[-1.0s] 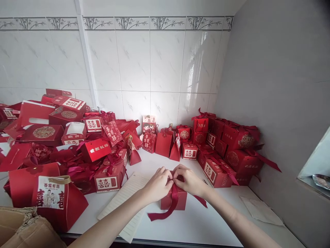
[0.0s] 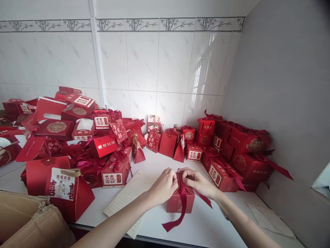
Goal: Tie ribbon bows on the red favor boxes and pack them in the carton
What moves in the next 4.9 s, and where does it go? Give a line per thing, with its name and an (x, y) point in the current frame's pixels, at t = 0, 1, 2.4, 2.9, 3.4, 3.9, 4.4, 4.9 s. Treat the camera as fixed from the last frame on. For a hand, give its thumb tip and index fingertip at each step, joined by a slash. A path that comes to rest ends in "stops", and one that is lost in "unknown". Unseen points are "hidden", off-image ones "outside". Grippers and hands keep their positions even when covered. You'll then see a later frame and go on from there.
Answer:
red favor box with gold print: (180, 199) (181, 196) (182, 210) (182, 207) (181, 219) (181, 207) (183, 209) (180, 209)
dark red satin ribbon: (181, 186) (179, 179) (183, 189) (182, 187) (173, 186) (170, 191) (178, 191) (178, 189)
left hand: (174, 181)/(175, 182) (161, 161)/(163, 161) (161, 153)/(158, 155) (154, 132)/(155, 144) (156, 129)/(161, 143) (164, 147)/(167, 161) (162, 150)/(162, 165) (150, 129)/(154, 142)
right hand: (181, 180)/(186, 184) (182, 189)/(184, 188) (214, 159)/(211, 163) (206, 171)/(212, 175) (196, 181)/(201, 189) (192, 191)/(192, 184) (199, 165)/(199, 166) (204, 153)/(203, 148)

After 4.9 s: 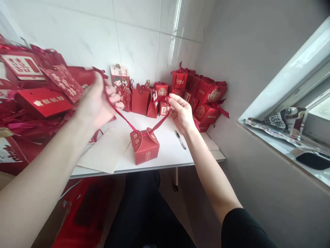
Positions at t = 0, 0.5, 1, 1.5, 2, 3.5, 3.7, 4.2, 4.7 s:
red favor box with gold print: (145, 147) (140, 151) (137, 152) (138, 151) (149, 148) stops
dark red satin ribbon: (143, 133) (137, 131) (134, 131) (132, 131) (135, 130) (147, 125) (150, 123) (137, 83) (163, 93)
left hand: (99, 67)/(107, 85) (118, 52)/(125, 72) (117, 53)/(124, 72) (98, 54)/(92, 57) (116, 74)/(117, 80) (120, 85)/(125, 90) (126, 88)/(134, 96) (134, 82)/(145, 94) (165, 97)/(163, 108)
right hand: (169, 98)/(169, 96) (152, 99)/(148, 92) (153, 92)/(156, 82) (139, 112)/(142, 116) (132, 167)/(127, 175) (147, 161)/(145, 165) (130, 191)/(124, 161) (102, 208)/(110, 151) (83, 199)/(95, 156)

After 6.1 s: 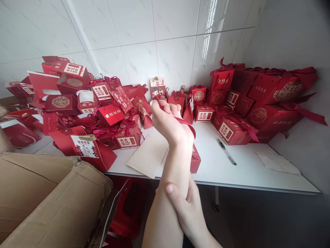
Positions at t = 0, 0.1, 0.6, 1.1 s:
left hand: (156, 101)/(163, 109) (156, 100)/(161, 107) (160, 103)/(164, 106) (156, 95)/(166, 98)
right hand: (169, 181)/(168, 171) (162, 188)/(166, 169) (161, 204)/(181, 169) (166, 209)/(169, 197)

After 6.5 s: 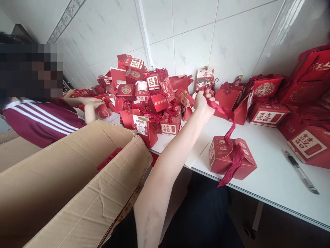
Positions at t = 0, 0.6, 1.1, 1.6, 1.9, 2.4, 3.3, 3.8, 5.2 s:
red favor box with gold print: (232, 158) (232, 158) (236, 156) (236, 157) (241, 157) (241, 158) (240, 158) (239, 158) (233, 157)
dark red satin ribbon: (230, 138) (234, 139) (242, 139) (241, 139) (246, 132) (255, 123) (260, 115) (261, 112) (237, 128)
left hand: (206, 92)/(207, 93) (209, 82)/(211, 89) (185, 83)/(184, 89) (218, 79)/(212, 90) (259, 51)/(245, 68) (304, 36)/(280, 60) (259, 105)/(252, 107) (256, 105)/(251, 108) (252, 99)/(248, 110)

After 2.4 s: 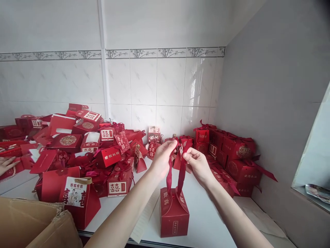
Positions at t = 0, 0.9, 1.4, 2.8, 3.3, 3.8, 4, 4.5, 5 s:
red favor box with gold print: (174, 213) (175, 212) (175, 213) (174, 211) (177, 218) (176, 220) (177, 219) (177, 219) (180, 221)
dark red satin ribbon: (175, 180) (178, 174) (178, 171) (171, 183) (175, 184) (176, 177) (180, 181) (180, 200) (182, 204)
left hand: (178, 141)/(177, 145) (176, 166)/(175, 167) (176, 166)/(175, 167) (174, 162)/(175, 168) (178, 168)/(178, 176) (174, 166)/(178, 172) (168, 165)/(174, 166) (158, 177)/(159, 180) (156, 186)/(153, 186)
right hand: (182, 153)/(184, 158) (174, 150)/(180, 155) (179, 145)/(184, 152) (178, 179)/(178, 183) (172, 179)/(175, 185) (183, 180)/(181, 183) (191, 182)/(194, 187) (215, 220)/(225, 230) (226, 243)/outside

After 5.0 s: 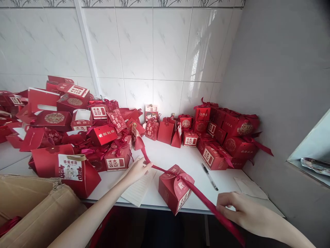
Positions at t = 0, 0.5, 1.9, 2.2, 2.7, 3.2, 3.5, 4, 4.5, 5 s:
red favor box with gold print: (176, 189) (172, 187) (169, 183) (169, 183) (168, 184) (169, 184) (169, 185) (171, 189) stops
dark red satin ribbon: (178, 177) (176, 178) (170, 173) (170, 173) (170, 173) (169, 174) (170, 175) (169, 175) (166, 170) (168, 172)
left hand: (153, 162)/(150, 162) (169, 175)/(168, 168) (155, 172)/(150, 177) (155, 174)/(149, 177) (159, 178)/(152, 182) (155, 181)/(148, 183) (156, 182)/(148, 186) (153, 177)/(149, 183) (162, 174)/(159, 177) (169, 165)/(169, 172)
right hand: (217, 206)/(220, 213) (182, 180)/(188, 187) (187, 175)/(192, 181) (187, 175)/(192, 182) (183, 179)/(186, 186) (185, 179)/(189, 187) (186, 181)/(192, 188) (181, 169)/(179, 176) (168, 169)/(163, 173) (166, 172)/(167, 172)

